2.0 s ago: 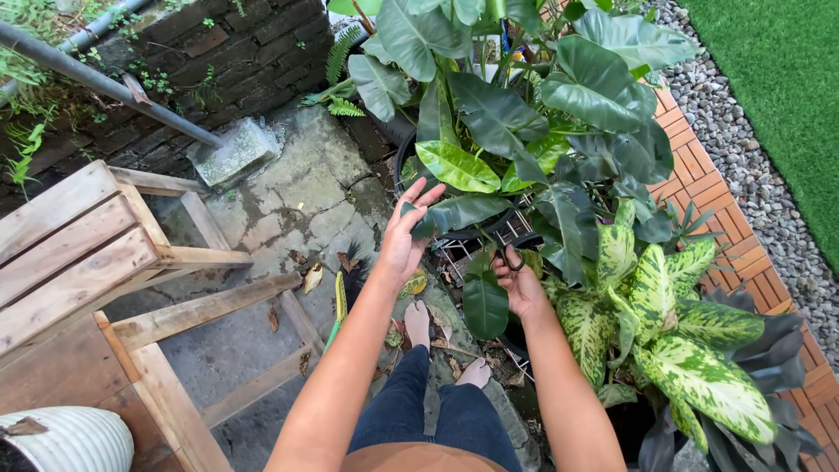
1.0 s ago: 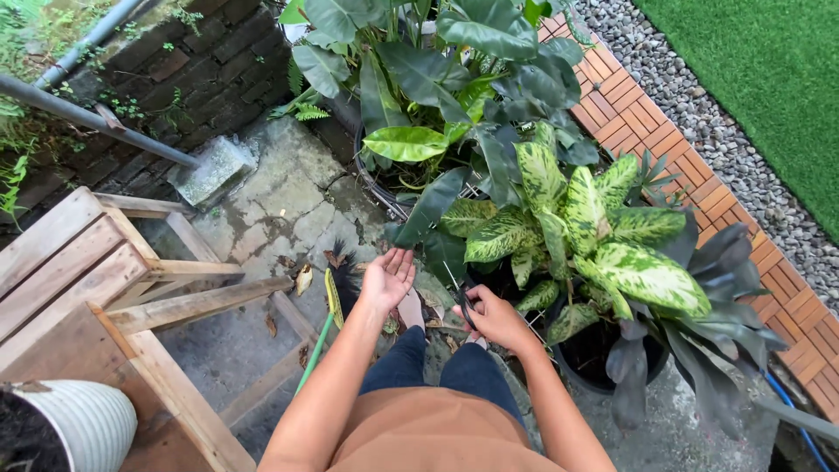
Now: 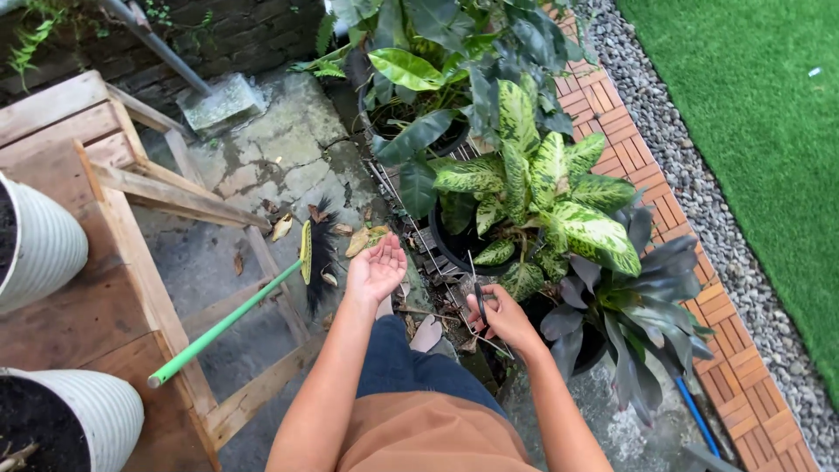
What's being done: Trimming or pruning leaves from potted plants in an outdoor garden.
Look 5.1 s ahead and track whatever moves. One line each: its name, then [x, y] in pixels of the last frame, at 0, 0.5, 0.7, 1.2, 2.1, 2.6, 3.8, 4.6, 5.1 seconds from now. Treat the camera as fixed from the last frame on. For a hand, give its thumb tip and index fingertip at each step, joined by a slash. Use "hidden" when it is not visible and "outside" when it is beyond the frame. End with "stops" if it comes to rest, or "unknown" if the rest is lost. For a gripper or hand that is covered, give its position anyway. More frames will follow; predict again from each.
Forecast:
black-handled scissors: [478, 294] [485, 280] [488, 279] [488, 271] [491, 267] [489, 270] [496, 274] [498, 289] [496, 289]
left hand: [379, 245]/[384, 235] [368, 267]/[373, 260] [365, 268]/[372, 260] [363, 285]/[371, 277] [426, 261]/[436, 256] [448, 247]/[457, 242] [479, 235]/[476, 232] [500, 233]/[506, 214] [492, 231]/[498, 216]
right hand: [471, 299]/[475, 296] [482, 259]/[480, 271] [485, 256]/[486, 270] [484, 251]/[484, 265] [486, 254]/[493, 270] [484, 259]/[492, 267] [491, 256]/[486, 273] [492, 273]/[486, 291] [492, 273]/[488, 284]

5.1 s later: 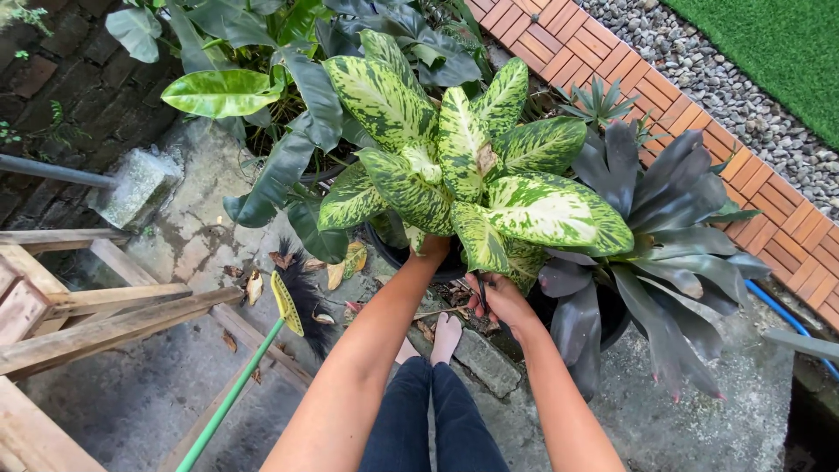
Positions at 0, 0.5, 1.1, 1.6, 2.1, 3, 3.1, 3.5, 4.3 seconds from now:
black-handled scissors: [481, 290] [484, 297] [467, 297] [466, 291] [496, 302] [508, 275] [508, 278] [502, 285] [500, 267]
left hand: [455, 219]/[455, 199] [446, 311]/[430, 293] [447, 242]/[443, 230] [459, 227]/[458, 205] [461, 234]/[463, 232] [496, 226]/[498, 228] [492, 235]/[492, 229] [475, 243]/[488, 236] [473, 226]/[490, 223]
right hand: [467, 276]/[472, 286] [472, 283]/[475, 290] [452, 283]/[455, 290] [453, 284]/[450, 289] [495, 314]/[484, 308] [486, 263]/[495, 274] [486, 260]/[494, 268] [483, 263]/[493, 267] [481, 258]/[493, 256]

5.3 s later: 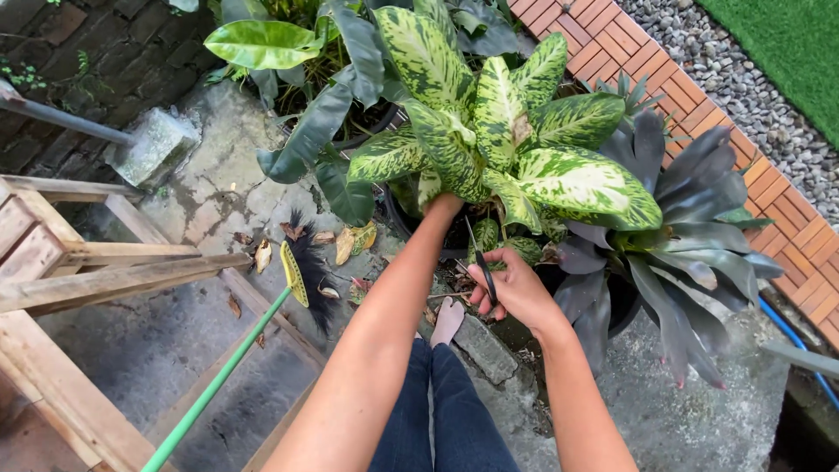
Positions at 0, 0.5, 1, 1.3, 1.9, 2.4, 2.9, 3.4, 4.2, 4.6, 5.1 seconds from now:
black-handled scissors: [481, 261] [470, 256] [455, 209] [451, 206] [455, 238] [461, 243] [452, 228] [455, 224] [449, 239] [462, 230] [459, 219]
left hand: [478, 168]/[458, 148] [453, 189]/[453, 186] [449, 193]/[449, 195] [452, 194]/[448, 199] [449, 246]/[438, 228] [451, 188]/[442, 180] [431, 178]/[424, 176] [434, 195]/[433, 180] [431, 219]/[425, 216] [431, 242]/[430, 239] [427, 252]/[424, 245]
right hand: [472, 268]/[481, 262] [460, 259]/[471, 255] [441, 209]/[459, 218] [442, 205]/[453, 219] [446, 239]/[461, 242] [448, 240]/[465, 242] [441, 214]/[453, 221] [451, 201]/[448, 208] [437, 234]/[441, 258] [453, 235]/[473, 225] [450, 210]/[467, 219]

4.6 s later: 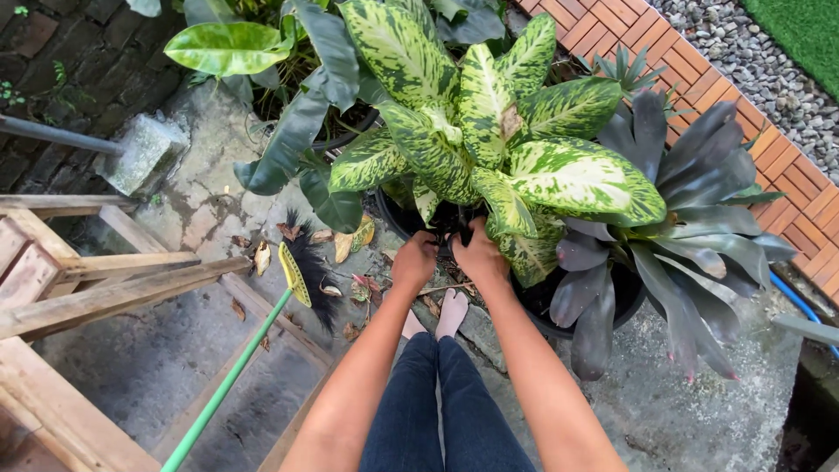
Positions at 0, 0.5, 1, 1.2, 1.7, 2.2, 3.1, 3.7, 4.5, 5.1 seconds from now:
black-handled scissors: [464, 231] [460, 218] [467, 223] [471, 226] [455, 242] [446, 265] [466, 232] [472, 226] [473, 234] [472, 226]
left hand: [432, 246]/[431, 241] [429, 257]/[425, 249] [434, 253]/[429, 244] [435, 253]/[429, 244] [431, 252]/[427, 245] [406, 250]/[400, 241] stops
right hand: [454, 237]/[475, 224] [450, 210]/[468, 218] [460, 224]/[478, 214] [464, 230]/[481, 219] [451, 254]/[470, 238] [445, 276]/[454, 256] [461, 248]/[481, 231] [469, 242]/[484, 224] [457, 235]/[477, 235] [463, 229]/[485, 213]

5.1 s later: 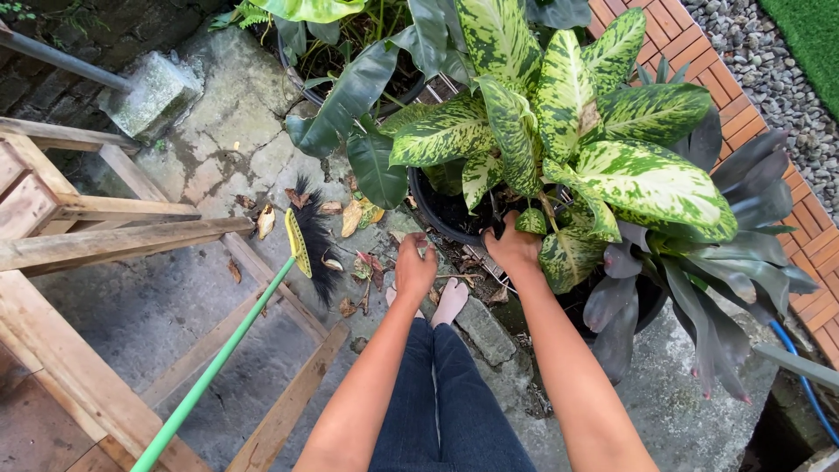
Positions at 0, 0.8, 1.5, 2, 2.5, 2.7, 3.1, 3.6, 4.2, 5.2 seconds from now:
black-handled scissors: [496, 227] [471, 270] [488, 211] [497, 210] [466, 255] [466, 294] [482, 257] [478, 247] [488, 257] hidden
left hand: [430, 246]/[421, 235] [429, 246]/[419, 235] [428, 246]/[417, 234] [430, 242]/[420, 231] [432, 238]/[420, 226] [431, 241]/[423, 223] [446, 251]/[439, 221] [449, 248]/[440, 219] [435, 250]/[425, 220] [470, 254]/[469, 233]
right hand: [487, 228]/[511, 215] [468, 283]/[487, 261] [492, 188]/[482, 203] [500, 184]/[487, 198] [476, 251]/[460, 264] [453, 290]/[462, 295] [476, 274]/[493, 255] [477, 262]/[488, 249] [477, 269]/[498, 263] [513, 235]/[521, 208]

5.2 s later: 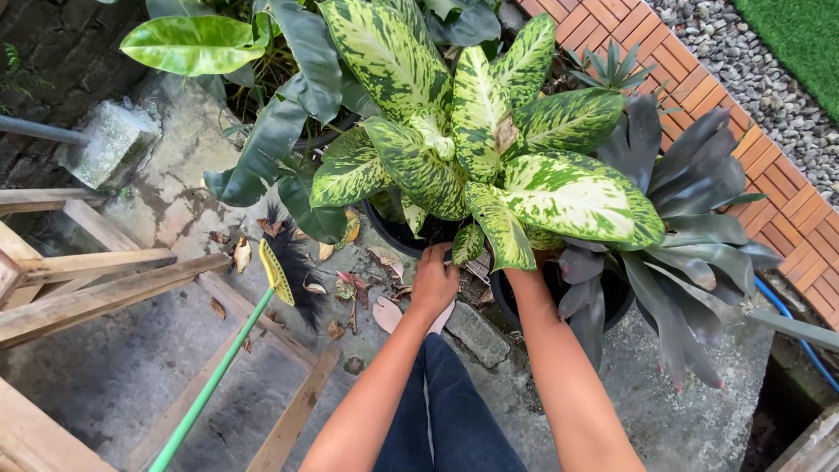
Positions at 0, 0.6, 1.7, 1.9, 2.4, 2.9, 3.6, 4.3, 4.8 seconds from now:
black-handled scissors: hidden [499, 268] [491, 248] hidden hidden hidden hidden hidden hidden
left hand: [451, 264]/[448, 243] [439, 258]/[432, 238] [421, 254]/[402, 228] [420, 252]/[402, 227] [418, 251]/[402, 226] [421, 250]/[406, 224] [423, 247]/[403, 222] [422, 245]/[408, 219] [412, 248]/[398, 223]
right hand: [496, 235]/[500, 207] [496, 281]/[511, 267] [490, 244]/[504, 246] [481, 216]/[499, 197] [480, 220]/[494, 195] [517, 208]/[496, 194] [497, 220]/[483, 201] [476, 218]/[487, 204] [510, 207]/[492, 200]

